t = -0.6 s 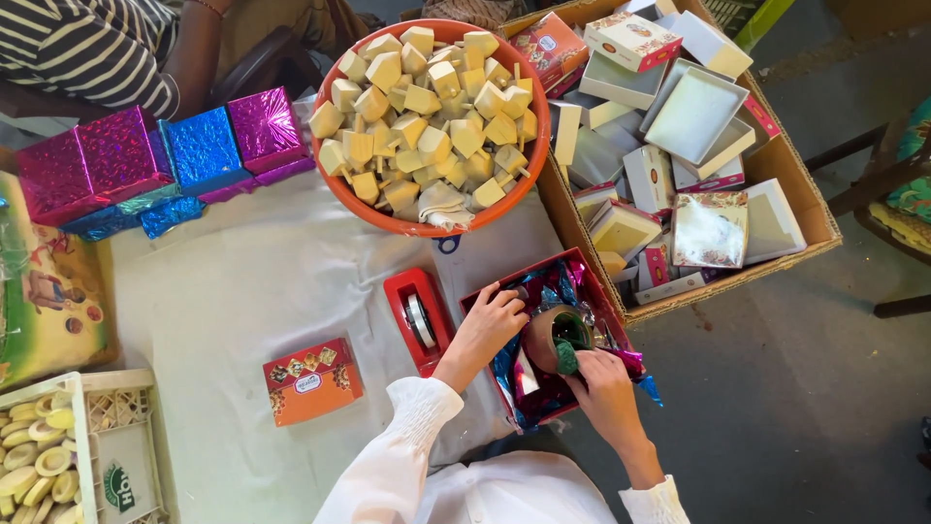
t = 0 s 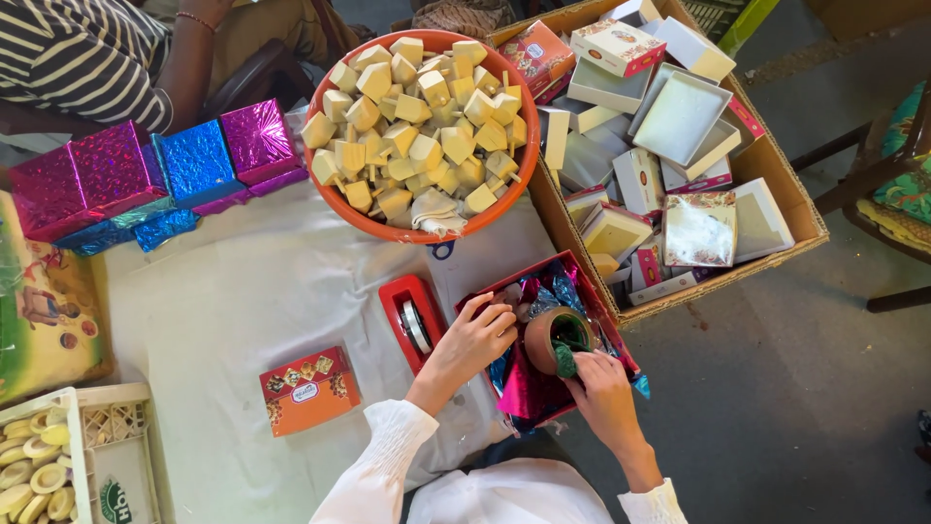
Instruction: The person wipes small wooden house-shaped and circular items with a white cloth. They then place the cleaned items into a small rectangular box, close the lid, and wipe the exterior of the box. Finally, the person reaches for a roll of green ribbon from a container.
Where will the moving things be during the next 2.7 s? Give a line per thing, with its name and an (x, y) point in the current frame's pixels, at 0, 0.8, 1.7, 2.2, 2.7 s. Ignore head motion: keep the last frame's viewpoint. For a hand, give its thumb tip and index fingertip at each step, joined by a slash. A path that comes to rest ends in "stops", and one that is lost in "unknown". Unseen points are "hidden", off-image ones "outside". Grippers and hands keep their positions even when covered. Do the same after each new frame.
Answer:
magenta foil wrapping sheet: (529, 378) (517, 369) (501, 365) (481, 381) (460, 359)
left hand: (496, 337)/(507, 331) (476, 355)/(485, 343) (436, 355)/(445, 340) (409, 377)/(417, 360) (364, 375)/(377, 351)
right hand: (566, 378)/(569, 358) (567, 376)/(571, 359) (568, 371)/(575, 353) (564, 359)/(566, 341) (555, 357)/(558, 342)

